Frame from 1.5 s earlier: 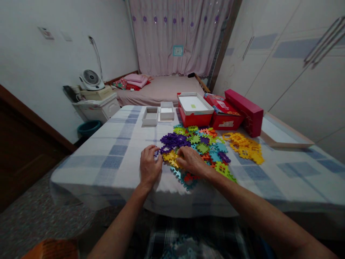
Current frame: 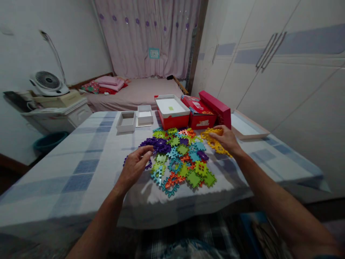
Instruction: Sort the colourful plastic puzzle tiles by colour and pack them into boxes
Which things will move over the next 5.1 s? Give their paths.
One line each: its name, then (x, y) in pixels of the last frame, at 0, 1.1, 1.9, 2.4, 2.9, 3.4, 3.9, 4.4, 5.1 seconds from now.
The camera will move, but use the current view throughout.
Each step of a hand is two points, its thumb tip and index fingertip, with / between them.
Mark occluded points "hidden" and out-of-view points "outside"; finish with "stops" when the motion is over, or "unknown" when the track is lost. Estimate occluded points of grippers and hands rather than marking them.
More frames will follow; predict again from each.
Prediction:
small bunch of green tiles: (202, 169) (202, 169) (195, 158) (196, 152) (208, 158) (188, 147) (166, 148) (190, 134) (195, 124)
left hand: (153, 152)/(154, 149) (177, 161)/(180, 158) (153, 140)/(155, 139) (154, 142)/(156, 141) stops
right hand: (209, 133)/(213, 130) (207, 152)/(207, 143) (193, 161)/(193, 152) (201, 159)/(196, 157) (215, 155)/(209, 154) (190, 149)/(189, 147) (167, 152)/(167, 153) (192, 136)/(192, 131) (196, 133)/(194, 125)

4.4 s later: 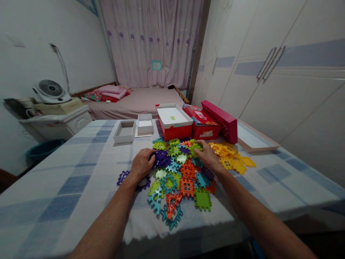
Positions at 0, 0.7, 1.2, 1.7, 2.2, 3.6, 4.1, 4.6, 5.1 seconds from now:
small bunch of green tiles: (196, 149) (200, 139) (268, 161) (281, 164) (273, 163) (275, 166) stops
green open frame tile: hidden hidden hidden hidden hidden hidden (200, 148) (265, 154) (268, 162)
right hand: (196, 149)/(195, 143) (201, 146)/(199, 137) (269, 161)/(271, 156) (279, 159)/(282, 158) (273, 161)/(276, 157) (203, 148)/(202, 150) (203, 148)/(203, 148) (270, 152)/(271, 154) (233, 150)/(230, 150)

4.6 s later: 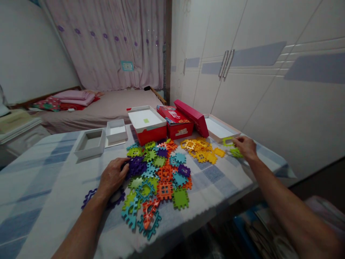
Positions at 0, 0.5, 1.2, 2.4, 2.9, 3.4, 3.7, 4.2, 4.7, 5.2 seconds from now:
green open frame tile: (229, 142) (231, 148) stops
large bunch of green tiles: hidden (159, 161) (161, 165) (148, 152) (145, 151) (146, 155) (145, 154) (141, 154) (136, 160) (142, 154)
left hand: (128, 164)/(130, 161) (128, 164)/(130, 161) (127, 164)/(131, 161) (131, 163)/(134, 159) (136, 164)/(136, 160) (128, 163)/(127, 168) (133, 163)/(133, 161) (133, 164)/(134, 161) (127, 159)/(131, 155) (116, 161)/(122, 157)
right hand: (233, 139)/(233, 141) (203, 144)/(201, 144) (162, 162)/(161, 160) (147, 158)/(149, 152) (148, 154)/(146, 151) (149, 160)/(150, 156) (149, 160)/(145, 155) (141, 150)/(140, 150) (136, 160)/(131, 158) (144, 153)/(138, 148)

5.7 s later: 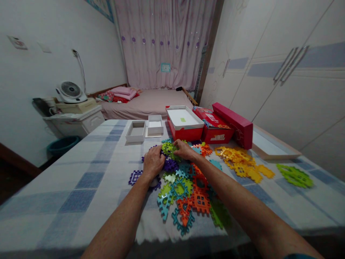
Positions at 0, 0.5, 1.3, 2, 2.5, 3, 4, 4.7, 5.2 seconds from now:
large bunch of green tiles: (171, 150) (167, 148) (166, 149) (273, 160) (296, 170) (293, 172) stops
few green puzzle tiles: hidden hidden hidden hidden hidden hidden (205, 150) (204, 143) (181, 147)
left hand: (161, 155)/(163, 148) (162, 155)/(164, 154) (160, 154)/(161, 147) (161, 154)/(161, 149) (162, 153)/(161, 150) (162, 154)/(162, 151) (163, 154)/(164, 155) stops
right hand: (175, 153)/(173, 146) (170, 147)/(168, 145) (166, 147)/(167, 145) (268, 159)/(271, 157) (296, 162)/(303, 166) (310, 166)/(310, 158) (202, 150)/(198, 144) (209, 141)/(206, 141) (183, 144)/(182, 144)

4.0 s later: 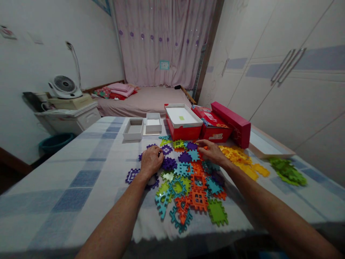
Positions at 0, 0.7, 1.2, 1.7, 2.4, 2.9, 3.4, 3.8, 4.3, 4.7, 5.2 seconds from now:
few green puzzle tiles: (203, 149) (202, 141) (179, 145) (182, 145) (178, 151) (233, 147) (317, 167) (274, 165) stops
right hand: (201, 148)/(196, 143) (208, 140)/(204, 139) (181, 143)/(181, 143) (187, 136)/(188, 133) (180, 151)/(177, 146) (238, 146)/(237, 143) (321, 168)/(322, 165) (301, 164)/(298, 159) (194, 152)/(192, 144) (183, 149)/(182, 143) (180, 151)/(181, 143)

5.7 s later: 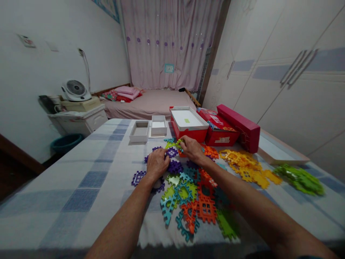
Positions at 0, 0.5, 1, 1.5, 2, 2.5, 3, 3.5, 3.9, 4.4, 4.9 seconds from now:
large bunch of green tiles: (302, 180) (302, 180) (302, 180) (302, 180) (302, 180) (297, 172) (304, 172) (307, 180) stops
pair of green puzzle tiles: (180, 145) (168, 146) (167, 146) (221, 151) (333, 172) (299, 171) (307, 168) (304, 175) stops
solid green square tile: (229, 224) (229, 224) (229, 224) (229, 224) (229, 224) (229, 224) (229, 224) (229, 224) (229, 224) (220, 204) (192, 193)
right hand: (182, 142)/(180, 141) (171, 146)/(171, 142) (170, 147)/(170, 146) (217, 151)/(217, 150) (329, 174)/(330, 172) (289, 174)/(288, 163) (303, 167)/(302, 163) (314, 166)/(315, 163) (250, 196)/(242, 178) (226, 213)/(219, 206) (198, 194)/(197, 196)

